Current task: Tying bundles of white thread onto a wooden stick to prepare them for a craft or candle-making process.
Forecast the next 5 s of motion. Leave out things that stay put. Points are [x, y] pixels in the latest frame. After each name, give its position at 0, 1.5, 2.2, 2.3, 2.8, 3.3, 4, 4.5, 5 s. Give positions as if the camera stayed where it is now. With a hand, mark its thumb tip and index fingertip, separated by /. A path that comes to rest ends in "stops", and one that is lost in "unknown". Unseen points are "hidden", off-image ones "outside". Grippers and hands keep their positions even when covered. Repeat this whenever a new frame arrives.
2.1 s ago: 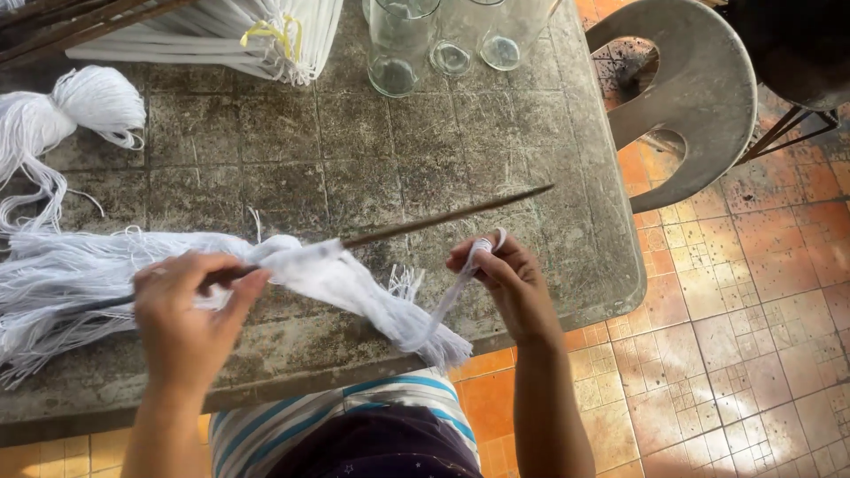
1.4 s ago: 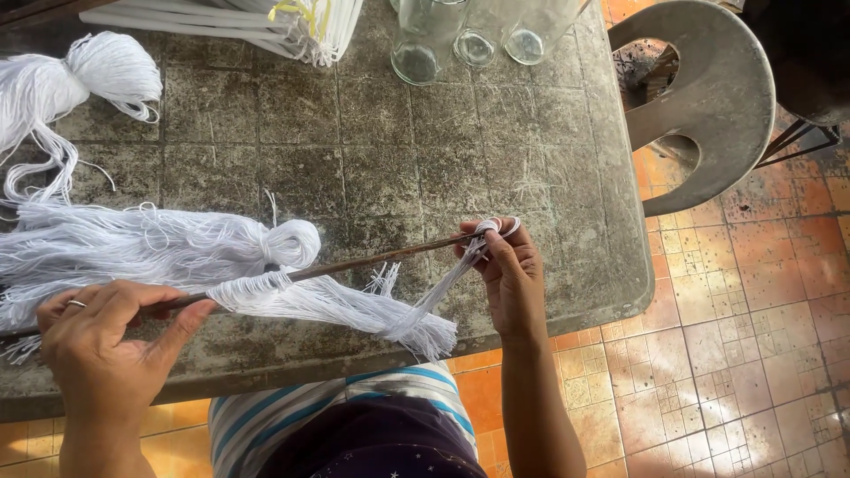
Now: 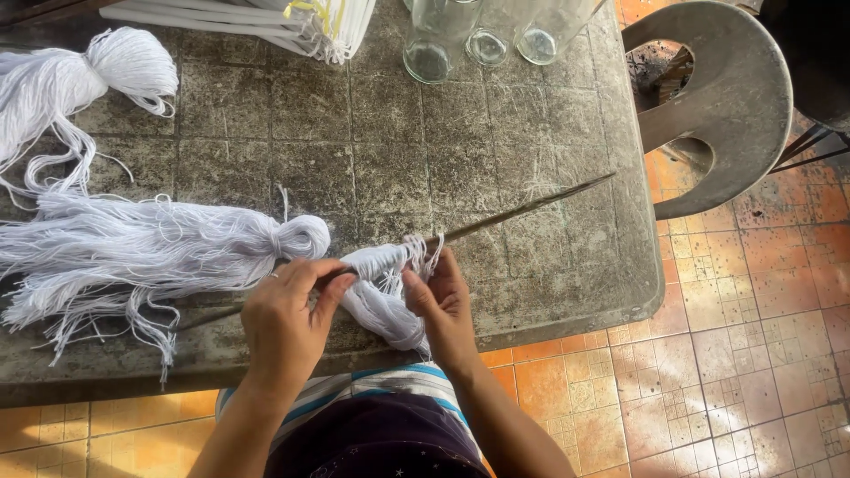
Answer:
wooden stick draped with white threads: [385, 258] [471, 194] [459, 168] stops
doubled white thread strand: hidden hidden hidden hidden hidden hidden [344, 368] [333, 255] [335, 269]
left hand: [353, 279]/[341, 271] [437, 190]/[433, 179] [385, 362]/[404, 342] [311, 303]/[321, 295] [280, 252]/[274, 249] [298, 276]/[296, 277] [269, 257]/[286, 252] [217, 271]/[240, 259] [254, 279]/[258, 271]
right hand: [409, 276]/[412, 255] [441, 377]/[474, 400] [389, 316]/[392, 322] [365, 282]/[368, 274] [290, 257]/[299, 253] [306, 251]/[306, 256] [349, 324]/[341, 324] [433, 238]/[432, 242] [333, 279]/[331, 293]

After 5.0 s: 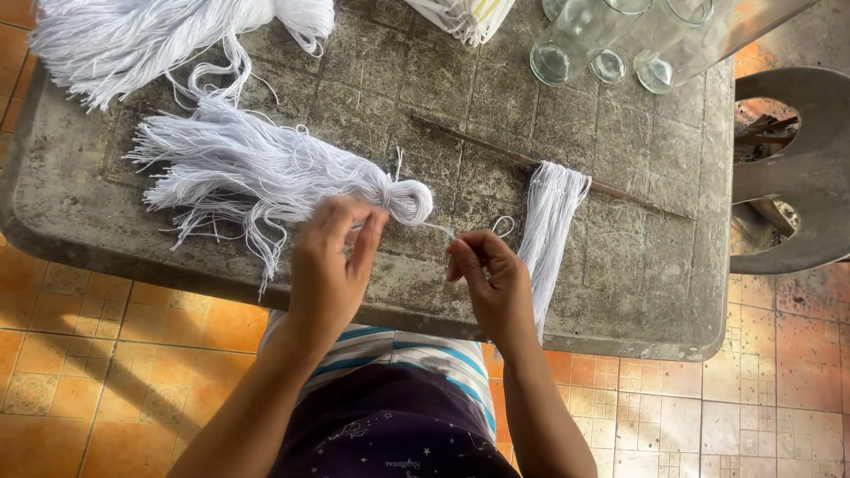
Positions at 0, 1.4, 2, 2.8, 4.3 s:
doubled white thread strand: [454, 236] [463, 252] [442, 254] [457, 271] [414, 289]
left hand: [392, 226]/[393, 220] [441, 258]/[437, 259] [429, 258]/[436, 227] [434, 253]/[427, 269] [431, 288]/[433, 275]
right hand: [452, 245]/[443, 258] [431, 269]/[426, 272] [429, 268]/[423, 274] [437, 278]/[447, 234] [446, 292]/[450, 289]

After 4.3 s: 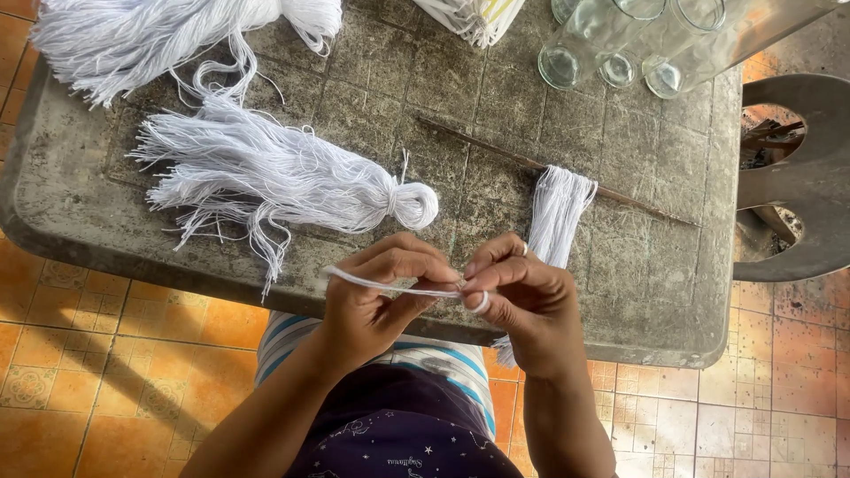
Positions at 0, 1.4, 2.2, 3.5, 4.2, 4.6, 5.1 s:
doubled white thread strand: [432, 292] [459, 246] [446, 252] [423, 262] [417, 257] [439, 243] [501, 226]
left hand: [450, 292]/[452, 278] [454, 250]/[458, 248] [442, 243]/[436, 247] [423, 239]/[415, 230] [419, 246]/[405, 240] [430, 242]/[440, 236] [394, 227]/[406, 190]
right hand: [462, 295]/[466, 292] [473, 245]/[465, 264] [472, 250]/[433, 246] [435, 252]/[419, 247] [437, 246]/[434, 246] [456, 231]/[433, 253] [518, 213]/[500, 202]

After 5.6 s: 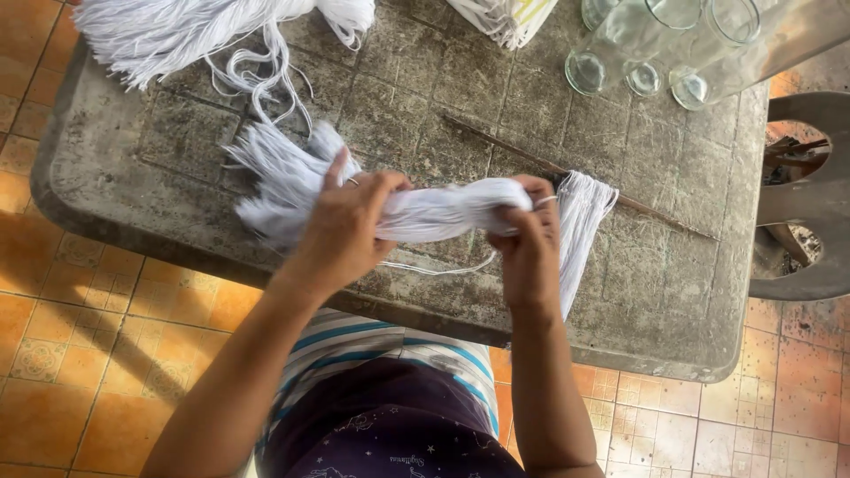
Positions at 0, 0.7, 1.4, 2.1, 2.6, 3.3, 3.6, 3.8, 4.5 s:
tied white thread bundle with small looped head: [372, 212] [288, 196] stops
doubled white thread strand: [545, 200] [489, 209] [462, 212] [510, 233] [563, 257] [477, 249] [499, 248] [482, 264] [493, 256]
doubled white thread strand: hidden hidden [425, 221] [487, 253] [474, 280] [461, 242] [458, 258] [454, 242] [450, 251]
left hand: [392, 236]/[403, 193] [396, 232]/[416, 217] [410, 230]/[411, 218] [408, 209]/[415, 197] [467, 254]/[500, 243] [432, 236]/[445, 223] [445, 267]/[452, 274] [456, 243]/[467, 259] [452, 268]/[447, 273]
right hand: [504, 207]/[508, 187] [447, 219]/[453, 211] [432, 215]/[430, 220] [555, 299]/[551, 301] [498, 257]/[498, 253] [445, 261]/[436, 260] [465, 245]/[453, 258] [450, 262]/[439, 274] [453, 258]/[444, 246]

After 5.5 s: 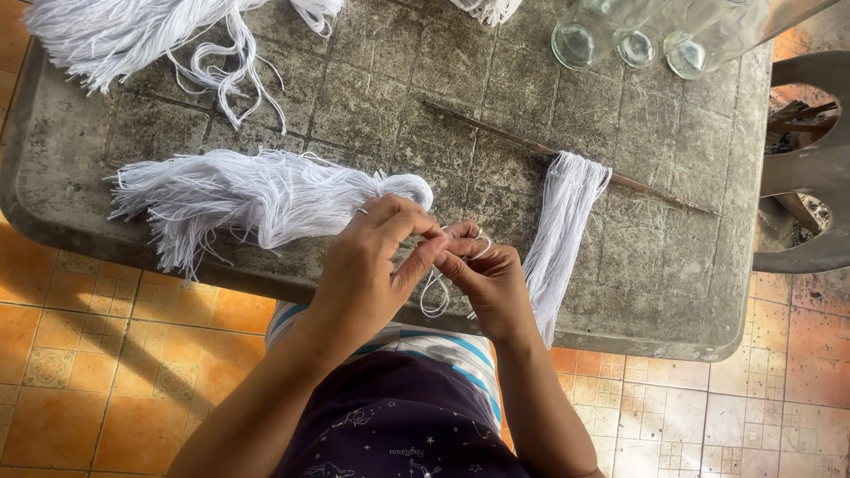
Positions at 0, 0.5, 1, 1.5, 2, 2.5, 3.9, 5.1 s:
doubled white thread strand: [483, 246] [481, 246] [483, 247] [535, 226] hidden hidden hidden hidden
doubled white thread strand: [434, 272] [433, 271] [434, 271] [442, 243] [486, 221] [509, 264] [429, 249] [424, 263]
left hand: [443, 239]/[437, 238] [435, 227]/[431, 245] [435, 239]/[430, 192] [394, 260]/[407, 284] [354, 222]/[355, 228] [462, 265]/[462, 263] [430, 219]/[413, 205] [443, 246]/[406, 245]
right hand: [429, 253]/[426, 247] [427, 255]/[427, 250] [431, 250]/[429, 248] [521, 207]/[505, 208] [549, 200]/[553, 193] [586, 217]/[582, 212] [430, 247]/[440, 252] [451, 269]/[450, 262]

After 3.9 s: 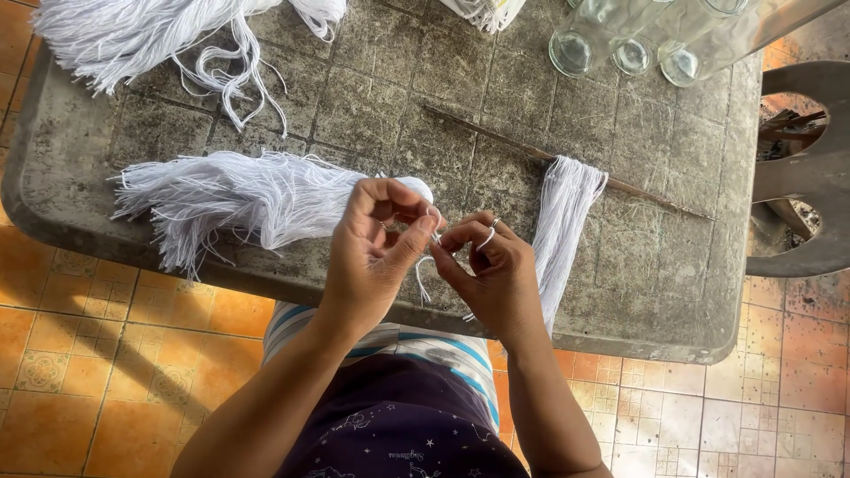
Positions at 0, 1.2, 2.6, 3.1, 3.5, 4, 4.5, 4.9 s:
doubled white thread strand: [430, 250] [428, 262] [471, 213] [473, 234] [466, 235] [465, 231] [445, 235] [438, 232]
left hand: [432, 220]/[416, 206] [446, 246]/[410, 244] [326, 231]/[323, 231] [468, 246]/[459, 231] [455, 232]/[456, 230] [456, 236]/[454, 237] [429, 220]/[422, 220] [433, 223]/[417, 220]
right hand: [432, 248]/[441, 253] [454, 268]/[453, 261] [527, 190]/[534, 192] [476, 222]/[480, 222] [471, 238]/[472, 238] [478, 231]/[466, 240] [464, 240]/[457, 240] [442, 241]/[445, 237]

